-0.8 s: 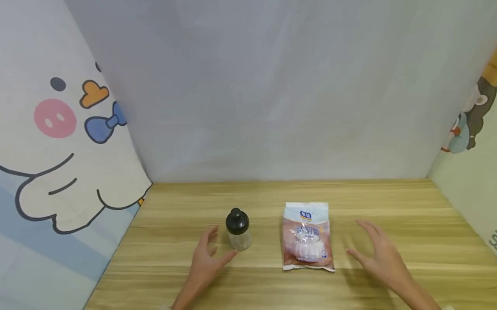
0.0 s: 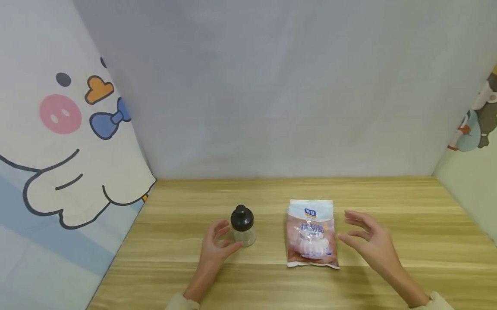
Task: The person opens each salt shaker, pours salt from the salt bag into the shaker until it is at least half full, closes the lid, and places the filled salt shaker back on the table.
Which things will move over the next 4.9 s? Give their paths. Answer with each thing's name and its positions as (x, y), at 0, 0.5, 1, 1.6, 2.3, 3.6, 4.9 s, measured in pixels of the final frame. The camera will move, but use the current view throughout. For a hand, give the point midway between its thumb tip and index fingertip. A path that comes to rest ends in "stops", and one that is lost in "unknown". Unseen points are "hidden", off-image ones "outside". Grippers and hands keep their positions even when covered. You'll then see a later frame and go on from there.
left hand: (232, 227) (235, 225) (238, 225) (241, 222) (242, 220) (245, 224) (245, 224)
right hand: (333, 219) (308, 216) (283, 215) (261, 215) (243, 213) (238, 217) (237, 215)

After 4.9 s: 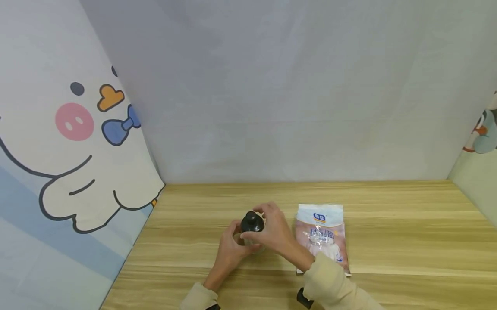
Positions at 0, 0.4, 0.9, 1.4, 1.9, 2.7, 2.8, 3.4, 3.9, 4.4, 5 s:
black shaker lid: (252, 223) (252, 223) (252, 223) (251, 223) (252, 223) (252, 223) (251, 223) (252, 222) (258, 224) (271, 230) (294, 238)
right hand: (245, 219) (248, 219) (246, 220) (247, 219) (246, 218) (245, 219) (244, 220) (248, 219) (252, 222) (263, 228) (286, 235)

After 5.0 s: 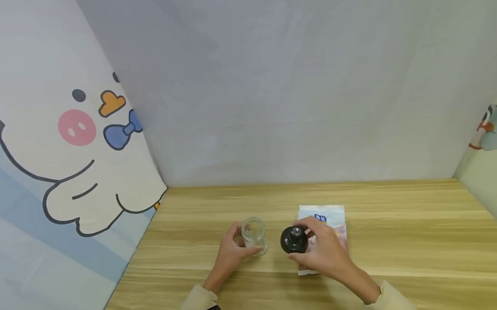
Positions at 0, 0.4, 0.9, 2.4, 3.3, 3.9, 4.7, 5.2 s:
black shaker lid: (294, 239) (316, 244) (341, 244) (387, 259) (385, 263) stops
left hand: (253, 232) (253, 231) (253, 232) (254, 231) (258, 210) (271, 200) (291, 203) (295, 207)
right hand: (286, 237) (304, 240) (328, 241) (370, 254) (373, 247) (361, 243) (343, 252) (336, 258)

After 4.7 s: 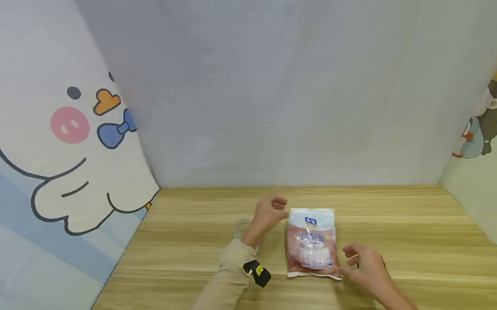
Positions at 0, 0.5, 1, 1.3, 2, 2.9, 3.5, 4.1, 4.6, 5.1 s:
pink and white salt bag: (312, 243) (312, 243) (310, 243) (310, 243) (312, 245) (310, 231) (300, 221) (288, 215) (282, 213) (277, 213)
left hand: (282, 206) (287, 210) (288, 208) (290, 208) (292, 211) (283, 201) (263, 195) (249, 196) (242, 200) (238, 204)
right hand: (332, 255) (325, 261) (324, 260) (323, 263) (324, 267) (327, 247) (328, 233) (323, 219) (315, 213) (310, 207)

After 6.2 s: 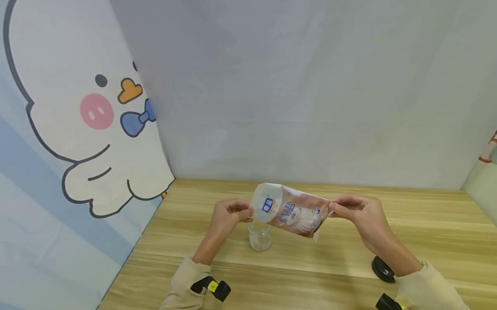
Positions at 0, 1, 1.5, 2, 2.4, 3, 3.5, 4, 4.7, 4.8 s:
right hand: (322, 201) (318, 196) (317, 194) (316, 193) (315, 192) (314, 190) stops

